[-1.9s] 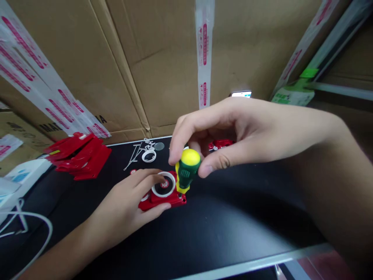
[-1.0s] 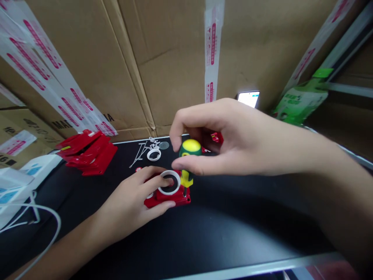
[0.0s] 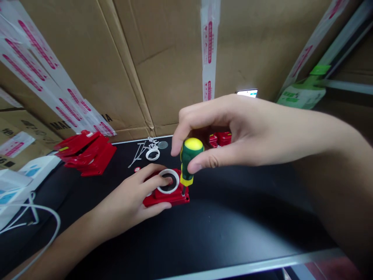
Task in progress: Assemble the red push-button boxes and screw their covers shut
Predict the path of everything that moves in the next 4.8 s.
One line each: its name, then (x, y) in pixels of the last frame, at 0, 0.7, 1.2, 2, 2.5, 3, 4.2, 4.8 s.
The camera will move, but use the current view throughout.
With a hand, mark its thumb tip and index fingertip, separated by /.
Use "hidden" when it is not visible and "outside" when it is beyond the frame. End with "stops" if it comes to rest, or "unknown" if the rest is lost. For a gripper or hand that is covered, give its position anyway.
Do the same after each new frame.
green and yellow screwdriver: (189, 163) (186, 168) (192, 169) (189, 163) (187, 173) (186, 168) (183, 162) (187, 166)
right hand: (186, 171)/(175, 160) (161, 162)/(186, 162) (198, 171)/(176, 179) (165, 181)/(205, 158) (198, 176)/(170, 184) (186, 179)/(172, 175) (181, 181)/(175, 154) (197, 181)/(173, 157)

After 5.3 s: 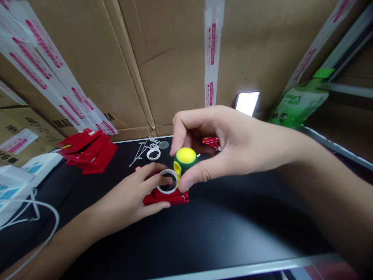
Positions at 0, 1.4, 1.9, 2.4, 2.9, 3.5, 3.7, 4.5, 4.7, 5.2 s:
green and yellow screwdriver: (184, 165) (189, 174) (183, 166) (182, 168) (182, 166) (193, 169) (191, 175) (185, 165) (187, 165) (182, 166)
left hand: (166, 199)/(172, 182) (165, 201)/(169, 171) (166, 200)/(170, 176) stops
right hand: (180, 203)/(187, 161) (198, 186)/(176, 168) (174, 176)/(173, 159) (187, 178)/(168, 165) (176, 193)/(182, 158) (171, 190)/(188, 165) (202, 191)/(184, 182) (180, 175)/(172, 172) (195, 175)/(173, 168) (185, 174)/(170, 161)

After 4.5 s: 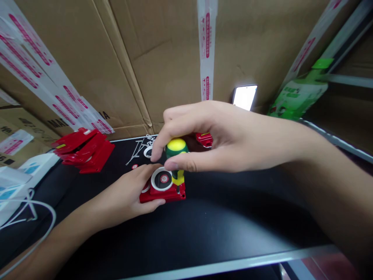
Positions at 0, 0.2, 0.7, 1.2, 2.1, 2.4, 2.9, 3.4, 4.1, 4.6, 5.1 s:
green and yellow screwdriver: (177, 161) (179, 162) (174, 163) (172, 164) (171, 156) (171, 154) (174, 154) (189, 137) (189, 168) stops
red push-button box with white rings: (161, 187) (162, 187) (161, 187) (161, 187) (163, 185) (162, 185) (162, 183) (162, 184) (166, 198) stops
small silver screw: (178, 193) (178, 193) (178, 194) (178, 195) (179, 189) (179, 188) (178, 187) (183, 215) stops
left hand: (163, 198)/(166, 174) (162, 198)/(166, 171) (161, 198)/(166, 172) (162, 199)/(165, 173) (164, 196)/(165, 169) (164, 194)/(164, 169) (166, 195)/(167, 169) (163, 196)/(166, 173) (162, 213)/(173, 185) (164, 221)/(173, 182) (167, 222)/(171, 188)
right hand: (168, 171)/(160, 169) (182, 170)/(161, 165) (174, 170)/(159, 157) (158, 177)/(177, 154) (149, 156)/(174, 144) (145, 151)/(178, 142) (154, 149)/(181, 141) (183, 129)/(205, 118) (197, 166)/(202, 163) (208, 162)/(206, 163) (188, 180)/(184, 182)

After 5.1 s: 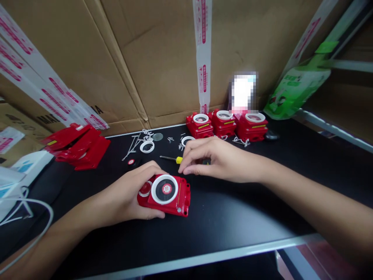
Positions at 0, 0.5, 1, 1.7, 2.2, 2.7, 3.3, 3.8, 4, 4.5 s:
green and yellow screwdriver: (182, 161) (182, 161) (186, 161) (209, 125) (198, 141) (181, 144) (178, 158) (182, 149) (185, 146) (197, 151)
right hand: (184, 174)/(181, 176) (187, 182)/(186, 183) (194, 172)/(192, 164) (206, 104)/(207, 116) (192, 129)/(197, 132) (178, 158)/(170, 145) (169, 197)/(174, 163) (181, 165)/(171, 153) (179, 169)/(175, 157) (174, 194)/(189, 163)

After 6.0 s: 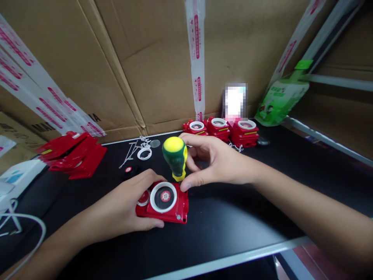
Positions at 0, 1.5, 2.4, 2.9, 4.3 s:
green and yellow screwdriver: (177, 160) (184, 159) (185, 154) (191, 161) (183, 165)
right hand: (183, 198)/(173, 162) (170, 212)/(174, 178) (175, 188)/(181, 161) (191, 180)/(171, 161) (187, 182)/(169, 174)

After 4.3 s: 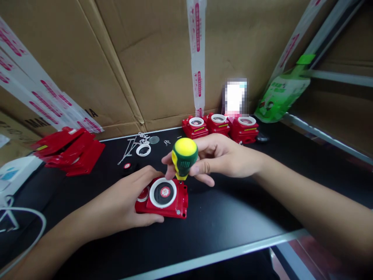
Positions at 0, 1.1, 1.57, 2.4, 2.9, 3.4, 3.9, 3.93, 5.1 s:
green and yellow screwdriver: (184, 160) (185, 151) (185, 149) (178, 145) (178, 140) (191, 133) (198, 165) (197, 162) (177, 158)
red push-button box with white rings: (162, 197) (162, 197) (162, 197) (165, 197) (167, 197) (167, 198) (164, 194) (162, 194) (177, 207)
left hand: (161, 218)/(168, 182) (160, 214)/(164, 187) (161, 214)/(167, 185) (164, 211)/(166, 181) (167, 208)/(167, 183) (163, 209)/(167, 189) (150, 183)/(146, 158) (147, 182)/(145, 158) (168, 218)/(164, 185)
right hand: (188, 177)/(169, 169) (171, 187)/(181, 159) (182, 172)/(172, 163) (165, 176)/(185, 155) (161, 164)/(179, 149) (171, 149)/(183, 138) (174, 159)/(191, 181) (174, 156)/(187, 177) (186, 155)/(176, 151)

